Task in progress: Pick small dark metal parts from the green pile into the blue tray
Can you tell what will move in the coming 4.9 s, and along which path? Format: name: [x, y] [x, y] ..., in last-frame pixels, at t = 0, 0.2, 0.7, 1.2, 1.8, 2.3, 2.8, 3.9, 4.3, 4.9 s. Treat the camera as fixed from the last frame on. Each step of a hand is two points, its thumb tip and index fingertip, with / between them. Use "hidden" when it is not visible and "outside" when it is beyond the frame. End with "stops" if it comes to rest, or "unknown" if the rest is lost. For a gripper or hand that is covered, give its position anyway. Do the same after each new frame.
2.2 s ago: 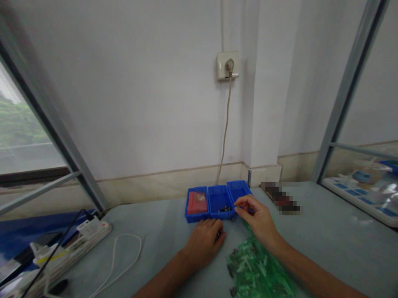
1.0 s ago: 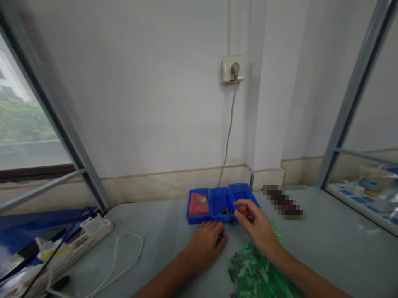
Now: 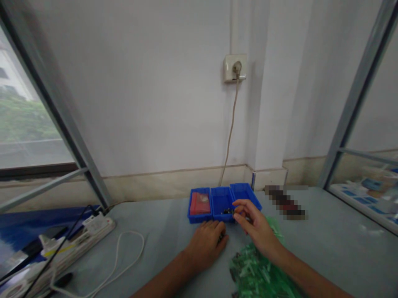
small dark metal part: [233, 211] [233, 215] [233, 216] [235, 212] [232, 220] [235, 211] [241, 206] [238, 210] [236, 210] [241, 206]
right hand: [236, 213]/[233, 206] [234, 218]/[232, 212] [235, 215]/[233, 217] [236, 211]/[231, 211] [235, 221]/[231, 221] [238, 209]/[233, 210] [242, 204]/[237, 206] [237, 211]/[238, 209] [237, 210]/[235, 208] [243, 204]/[237, 205]

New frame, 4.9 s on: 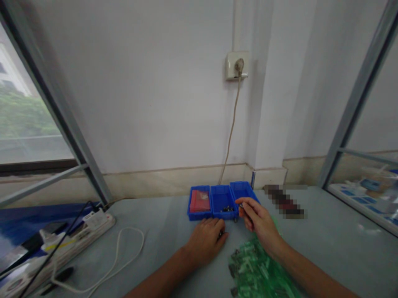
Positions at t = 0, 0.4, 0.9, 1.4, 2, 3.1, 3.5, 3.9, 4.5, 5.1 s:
small dark metal part: [240, 204] [235, 207] [236, 208] [237, 208] [239, 208] [237, 207] [240, 207] [239, 208] stops
right hand: [242, 202]/[236, 203] [237, 207]/[235, 205] [237, 207]/[233, 205] [239, 205]/[234, 209] [240, 204]/[235, 211] [239, 206]/[237, 205] [241, 204]/[237, 204] [240, 204]/[238, 204] [234, 214]/[236, 209] [238, 206]/[238, 214]

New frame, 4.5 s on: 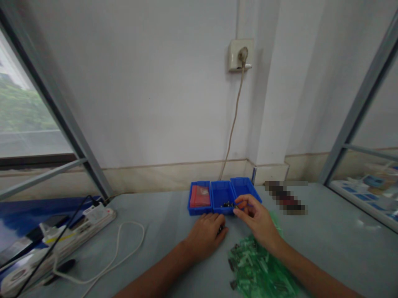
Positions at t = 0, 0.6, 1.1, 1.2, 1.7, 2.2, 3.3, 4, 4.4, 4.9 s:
small dark metal part: [235, 206] [237, 205] [239, 204] [237, 204] [235, 206] [235, 203] [238, 202] stops
right hand: [234, 209]/[236, 204] [238, 201]/[238, 209] [240, 199]/[240, 210] [239, 200]/[239, 206] [234, 209]/[238, 206] [237, 204]/[236, 206] [237, 204]/[238, 200] [240, 200]/[239, 200] [240, 200]/[241, 198] [240, 200]/[238, 200]

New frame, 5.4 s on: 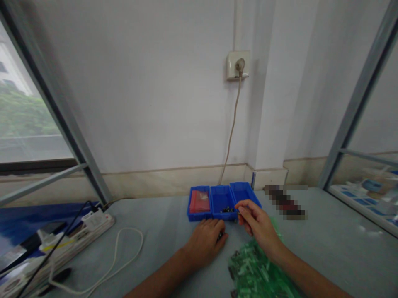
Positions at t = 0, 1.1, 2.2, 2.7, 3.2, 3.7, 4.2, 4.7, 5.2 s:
small dark metal part: [237, 208] [238, 206] [237, 208] [231, 216] [235, 211] stops
right hand: [239, 206]/[236, 209] [240, 206]/[237, 205] [238, 207]/[235, 207] [232, 217]/[232, 214] [237, 208]/[232, 211] stops

